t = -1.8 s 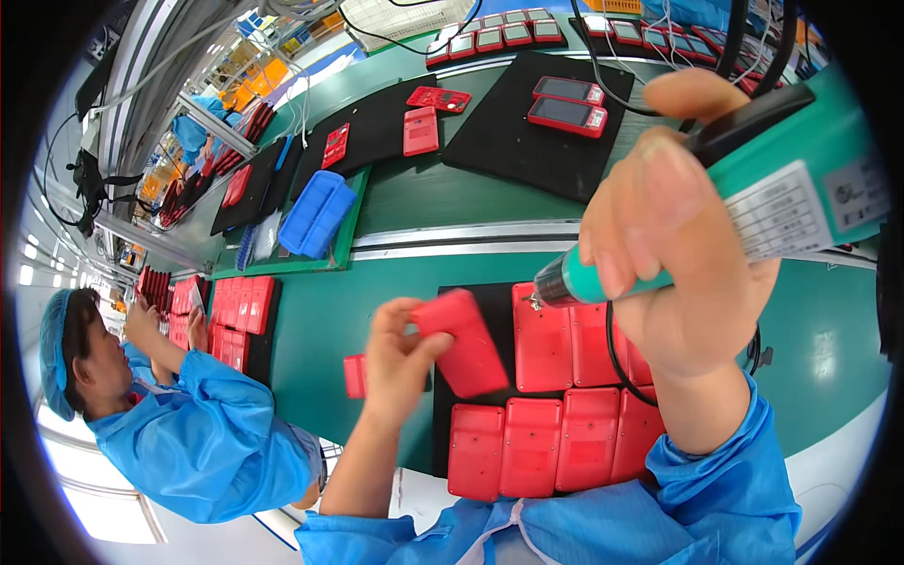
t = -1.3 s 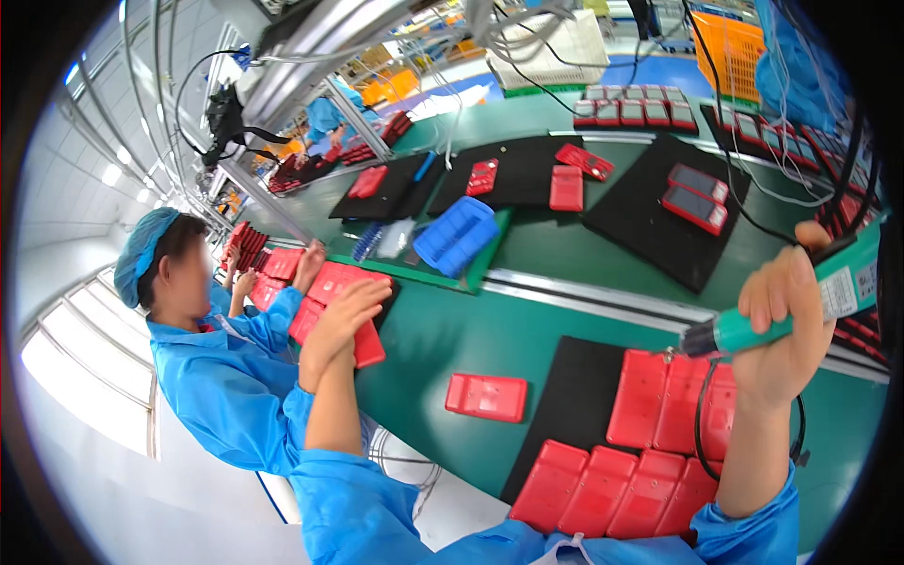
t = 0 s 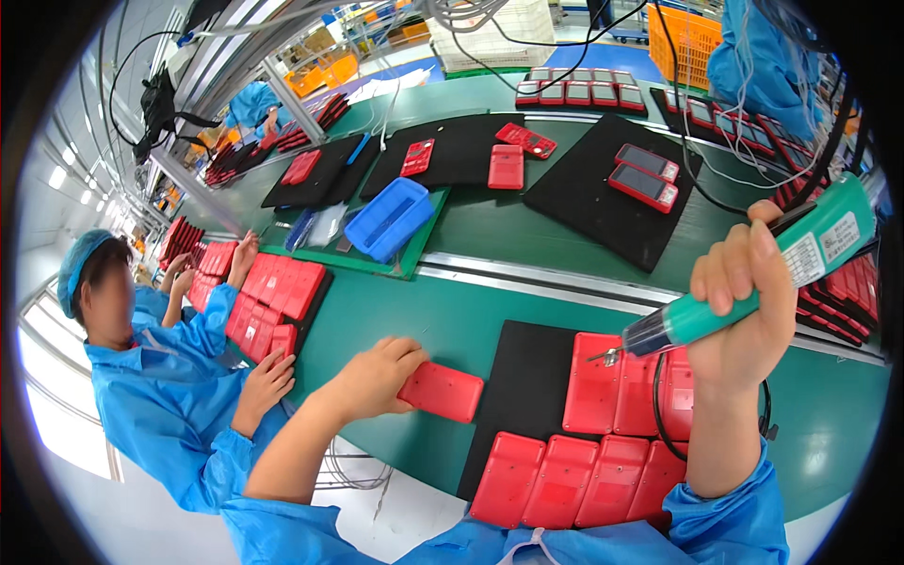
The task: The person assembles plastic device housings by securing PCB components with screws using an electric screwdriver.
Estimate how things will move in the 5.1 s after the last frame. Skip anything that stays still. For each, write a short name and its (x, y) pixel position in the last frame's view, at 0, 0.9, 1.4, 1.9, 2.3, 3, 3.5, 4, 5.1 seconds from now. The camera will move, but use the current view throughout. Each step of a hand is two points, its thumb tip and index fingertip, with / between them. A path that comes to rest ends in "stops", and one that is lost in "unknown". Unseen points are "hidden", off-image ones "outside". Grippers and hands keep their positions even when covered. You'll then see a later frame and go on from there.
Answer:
green electric screwdriver: (763, 275) (778, 263) (768, 257) (795, 346) (820, 384) (808, 496) outside (712, 390) (614, 284)
red plastic device housing: (441, 390) (524, 374) stops
left hand: (417, 403)/(426, 357) (601, 379)/(606, 338) (553, 375)/(565, 366) (529, 433)/(550, 447) (523, 410)/(536, 425) (431, 348)/(444, 357) (432, 362)/(447, 360) (498, 330)/(510, 342) (512, 323)/(524, 336)
right hand: (769, 227)/(749, 200) (753, 230)/(744, 210) (739, 247)/(730, 234) (755, 359)/(743, 335) (782, 393)/(787, 344) (799, 484)/(800, 442) outside/(719, 547) (669, 365)/(690, 332) (587, 287)/(614, 264)

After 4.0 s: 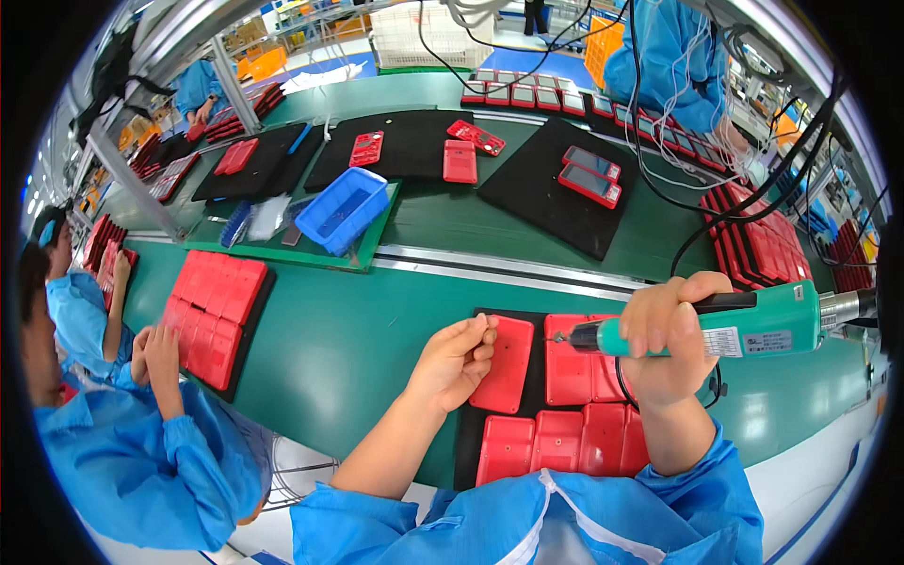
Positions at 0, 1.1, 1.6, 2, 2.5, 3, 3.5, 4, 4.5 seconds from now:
green electric screwdriver: (713, 325) (616, 259) (614, 254) (608, 251) (613, 248) (615, 269) (598, 274) (576, 238) (545, 236)
left hand: (477, 314)/(489, 324) (486, 307)/(498, 319) (494, 316)/(503, 330) (514, 346)/(505, 348) (511, 336)/(500, 339) (476, 308)/(491, 325) (482, 312)/(495, 333) (453, 302)/(468, 297) (447, 290)/(456, 296)
right hand: (680, 312)/(690, 287) (594, 262)/(606, 245) (571, 266)/(587, 245) (559, 260)/(575, 244) (542, 262)/(557, 249) (593, 275)/(608, 241) (584, 286)/(599, 250) (540, 243)/(551, 222) (504, 250)/(517, 227)

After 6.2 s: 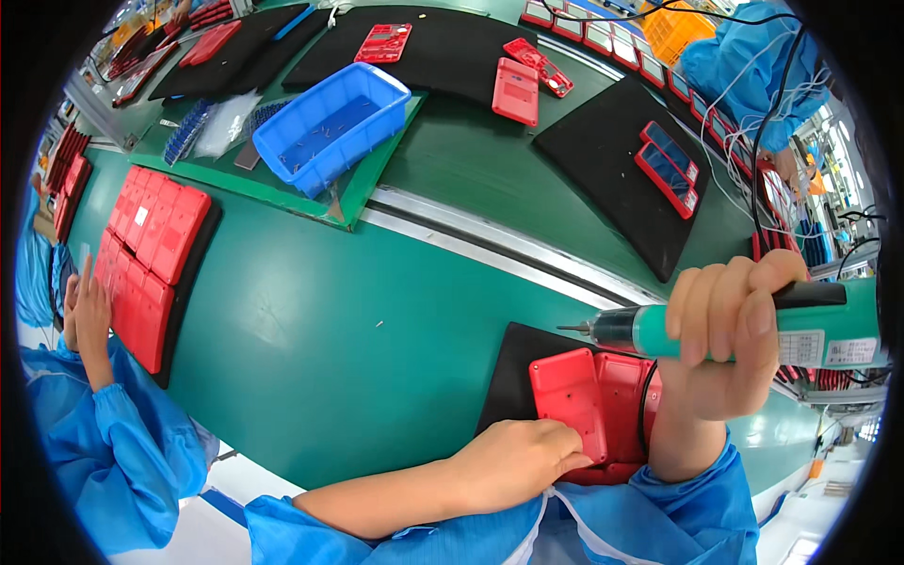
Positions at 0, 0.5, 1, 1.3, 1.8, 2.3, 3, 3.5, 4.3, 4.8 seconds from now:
green electric screwdriver: (763, 326) (761, 304) (712, 301) (727, 308) (743, 350) (733, 356) (707, 319) (796, 489) (778, 515) (758, 476)
red plastic device housing: (569, 405) (570, 404) (570, 402) (538, 395) (539, 392) (540, 392) (538, 389) (539, 407) stops
left hand: (583, 460)/(569, 454) (597, 468)/(581, 457) (608, 458)/(600, 451) (578, 433)/(566, 428) (572, 435)/(577, 426) (571, 436)/(573, 430) (578, 434)/(572, 422) (550, 413)/(542, 409) (555, 434)/(545, 424) (436, 312)/(448, 305)
right hand: (764, 305)/(763, 268) (720, 278)/(727, 245) (619, 281)/(644, 265) (652, 276)/(680, 255) (705, 336)/(717, 294) (666, 346)/(698, 302) (578, 307)/(610, 303) (777, 481)/(798, 443) (705, 528)/(763, 497) (673, 465)/(709, 436)

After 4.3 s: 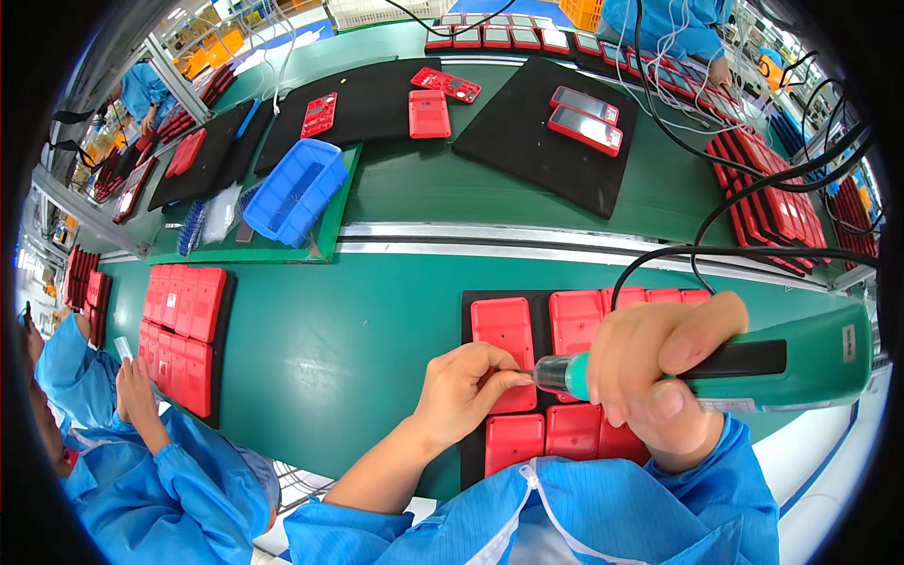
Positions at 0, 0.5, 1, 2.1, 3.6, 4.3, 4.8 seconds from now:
green electric screwdriver: (734, 369) (691, 334) (691, 358) (667, 334) (730, 404) (701, 442) (687, 437)
left hand: (522, 374)/(510, 367) (396, 300)/(406, 293) (515, 371)/(512, 355) (434, 314)/(434, 292) (505, 385)/(504, 386) (502, 397)/(501, 390) (527, 402)/(511, 388)
right hand: (634, 403)/(682, 346) (576, 346)/(601, 308) (593, 381)/(623, 325) (561, 339)/(588, 300) (712, 415)/(733, 357) (609, 472)/(650, 437) (599, 481)/(632, 431)

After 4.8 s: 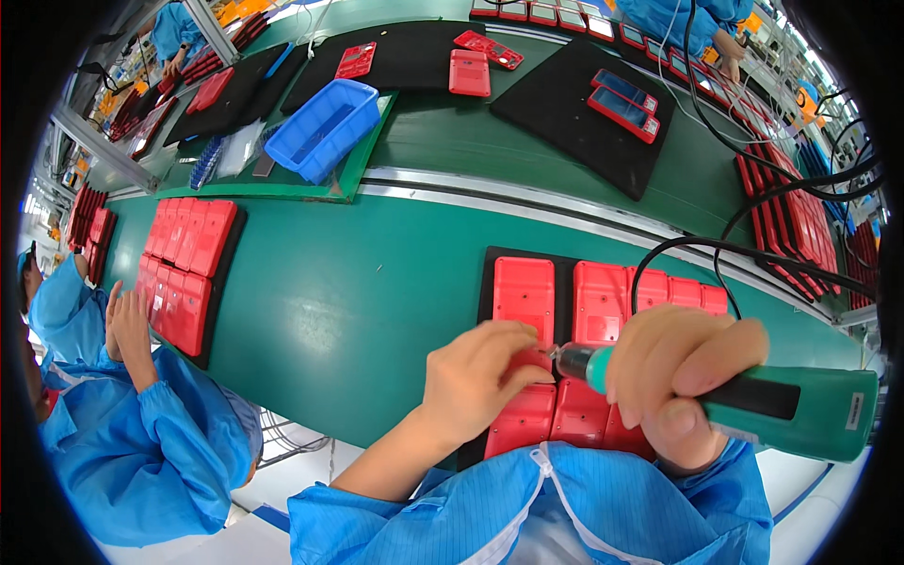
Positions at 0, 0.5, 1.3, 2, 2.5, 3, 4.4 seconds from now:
green electric screwdriver: (742, 397) (712, 370) (703, 366) (683, 348) (751, 433) (754, 443) (777, 426)
left hand: (544, 369)/(531, 351) (451, 315)/(451, 281) (449, 305)/(454, 283) (467, 331)/(482, 312) (518, 377)/(523, 346) (520, 378)/(531, 353) (546, 396)/(554, 356)
right hand: (648, 443)/(685, 389) (615, 375)/(646, 340) (593, 364)/(629, 332) (558, 337)/(585, 326) (701, 475)/(720, 409) (693, 487)/(726, 424) (698, 468)/(724, 419)

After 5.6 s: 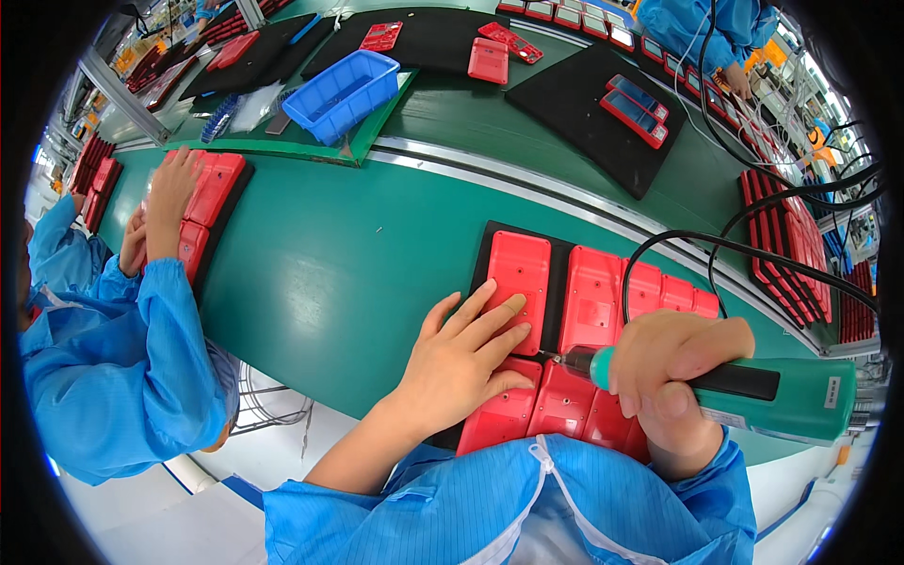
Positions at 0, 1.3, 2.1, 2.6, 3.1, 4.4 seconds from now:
green electric screwdriver: (734, 387) (683, 387) (748, 367) (750, 345) (761, 321) (775, 277)
left hand: (524, 383)/(520, 333) (519, 376)/(521, 324) (380, 215)/(371, 209) (394, 209)/(389, 200) (417, 178)/(411, 168) (508, 238)/(517, 265)
right hand: (643, 393)/(687, 362) (573, 376)/(598, 358) (671, 350)/(710, 329) (705, 331)/(724, 306) (721, 305)/(731, 280) (773, 274)/(777, 246)

